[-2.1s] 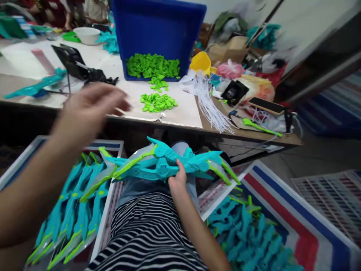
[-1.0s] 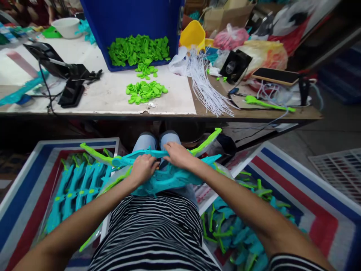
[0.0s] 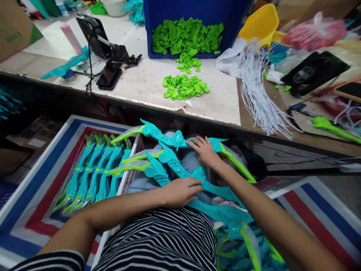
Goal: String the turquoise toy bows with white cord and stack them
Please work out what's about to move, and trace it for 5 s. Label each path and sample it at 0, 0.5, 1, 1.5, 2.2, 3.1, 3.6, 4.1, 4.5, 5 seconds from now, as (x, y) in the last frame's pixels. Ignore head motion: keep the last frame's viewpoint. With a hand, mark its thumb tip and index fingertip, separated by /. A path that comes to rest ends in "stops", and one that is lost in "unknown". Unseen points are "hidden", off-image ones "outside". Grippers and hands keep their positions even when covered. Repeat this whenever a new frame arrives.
turquoise toy bow with green tips: (178, 140) (180, 142) (182, 139) (189, 142) (193, 143) (194, 143) (194, 144) (195, 145) (197, 145) (197, 149)
turquoise toy bow with green tips: (197, 178) (192, 178) (190, 175) stops
turquoise toy bow with green tips: (197, 202) (182, 192) (177, 185) stops
small green plastic cap: hidden hidden hidden (202, 110) (213, 112) (195, 142) (194, 144) hidden hidden hidden
small green plastic cap: hidden hidden hidden hidden hidden hidden hidden hidden (204, 88) (215, 112)
left hand: (195, 193)/(200, 188) (169, 176)/(177, 169) (177, 150)/(179, 137) (188, 149)/(188, 134) (193, 150)/(192, 134) (199, 131)/(194, 138) (199, 141)/(195, 139) (196, 154)/(199, 139) (194, 147)/(197, 141) (200, 148)/(194, 146)
right hand: (197, 150)/(185, 142) (192, 148)/(186, 143) (190, 120)/(187, 119) (202, 103)/(200, 107) (214, 113)/(211, 111) (194, 145)/(192, 142) (192, 145)/(195, 137) (206, 100)/(203, 101) (202, 91)/(203, 90) (211, 111)/(213, 108)

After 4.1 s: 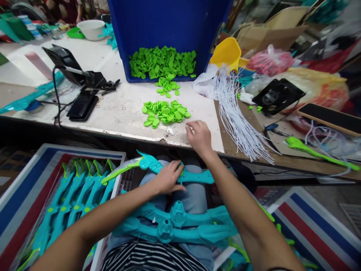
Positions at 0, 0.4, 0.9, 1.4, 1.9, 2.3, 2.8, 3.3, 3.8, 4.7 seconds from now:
turquoise toy bow with green tips: (180, 174) (182, 174) (184, 180) (182, 184) (182, 180) (183, 181) (174, 177) (185, 183) (183, 182) (186, 179)
small green plastic cap: hidden (182, 114) (196, 139) (182, 182) (181, 182) (179, 184) (167, 171) stops
white cord: hidden hidden hidden hidden hidden hidden hidden (261, 168) (275, 196) (259, 191)
left hand: (183, 186)/(184, 167) (179, 178)/(182, 170) (186, 179)/(180, 175) (185, 174)/(180, 175) (185, 181)/(178, 176) (181, 182)/(179, 175) (159, 177)/(175, 175) (184, 192)/(190, 182) (240, 212)/(242, 213) (266, 232)/(257, 230)
right hand: (185, 129)/(182, 128) (181, 118)/(182, 116) (192, 138)/(194, 134) (180, 187)/(179, 180) (176, 185)/(183, 170) (175, 184)/(182, 170) (239, 184)/(231, 182) (263, 180)/(266, 184) (273, 227)/(266, 226) (260, 224)/(257, 223)

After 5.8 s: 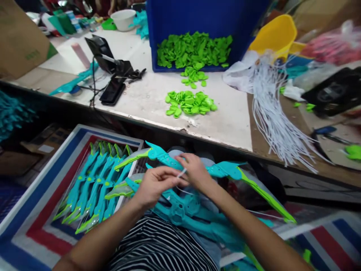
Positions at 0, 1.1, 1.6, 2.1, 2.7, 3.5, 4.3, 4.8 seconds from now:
turquoise toy bow with green tips: (183, 166) (173, 160) (165, 159) (147, 165) (122, 174) (130, 191) (145, 195) (163, 194)
white cord: (226, 205) (176, 164) (176, 165) (165, 166) (137, 135) (175, 180) (184, 179) (193, 186)
left hand: (181, 178)/(180, 174) (138, 125)/(140, 128) (143, 122)/(140, 121) (134, 131)/(135, 133) (131, 147)/(135, 146) (124, 141)/(124, 142) (126, 144)/(131, 141) (131, 141)/(131, 142)
right hand: (177, 167)/(174, 158) (181, 162)/(175, 155) (180, 164)/(174, 157) (139, 130)/(138, 129) (149, 106)/(153, 110) (124, 141)/(124, 141) (126, 139)/(123, 142) (133, 141)/(132, 143)

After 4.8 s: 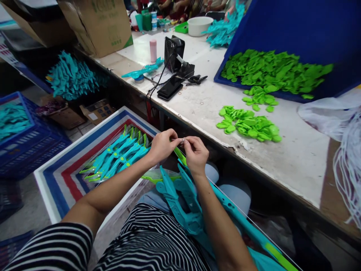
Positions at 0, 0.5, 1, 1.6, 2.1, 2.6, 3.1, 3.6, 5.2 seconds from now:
turquoise toy bow with green tips: (229, 206) (229, 208) (226, 208) (227, 194) (204, 162) (143, 158) (119, 157) stops
turquoise toy bow with green tips: (200, 218) (200, 218) (200, 218) (200, 218) (200, 218) (200, 218) (198, 209) (216, 207) (217, 189)
turquoise toy bow with green tips: (193, 226) (193, 226) (193, 226) (193, 226) (193, 226) (193, 226) (189, 217) (199, 233) (195, 222)
small green plastic cap: hidden hidden (227, 202) hidden hidden hidden (120, 157) stops
white cord: (240, 212) (241, 217) (237, 215) (263, 205) (210, 135) hidden hidden hidden hidden
left hand: (180, 138)/(178, 140) (175, 145)/(177, 147) (171, 148)/(173, 150) (190, 134)/(195, 129) (187, 159)/(199, 146) unknown
right hand: (185, 140)/(182, 141) (180, 145)/(176, 147) (177, 150)/(174, 150) (218, 190)/(219, 179) (203, 171)/(199, 159) (197, 206)/(199, 192) (190, 218)/(193, 198) (222, 200)/(219, 193) (275, 166)/(278, 172)

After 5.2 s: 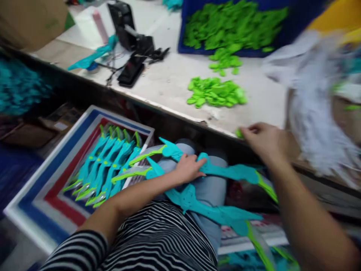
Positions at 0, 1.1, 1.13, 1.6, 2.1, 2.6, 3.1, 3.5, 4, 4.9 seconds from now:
turquoise toy bow with green tips: (202, 164) (204, 165) (204, 165) (206, 166) (208, 166) (208, 163) (209, 164) (210, 162) (209, 160) (208, 166)
small green plastic cap: (239, 133) (207, 165) (207, 165) (207, 166) hidden hidden hidden hidden hidden hidden
small green plastic cap: hidden hidden hidden hidden (237, 110) (234, 129) (209, 163) stops
left hand: (206, 174)/(206, 160) (213, 161)/(207, 161) (212, 161)/(207, 160) (210, 160)/(209, 155) (205, 173)/(213, 165) (218, 157)/(206, 157) (221, 157)/(205, 159) (215, 163)/(205, 159) (213, 165)/(205, 158) (199, 186)/(202, 178)
right hand: (247, 128)/(251, 133) (206, 166)/(207, 161) (205, 166)/(208, 160) (217, 140)/(214, 136) (238, 107)/(236, 108) (233, 130)/(232, 127) (210, 168)/(207, 162) (208, 167)/(209, 164) (204, 166)/(213, 150) (228, 105)/(229, 104)

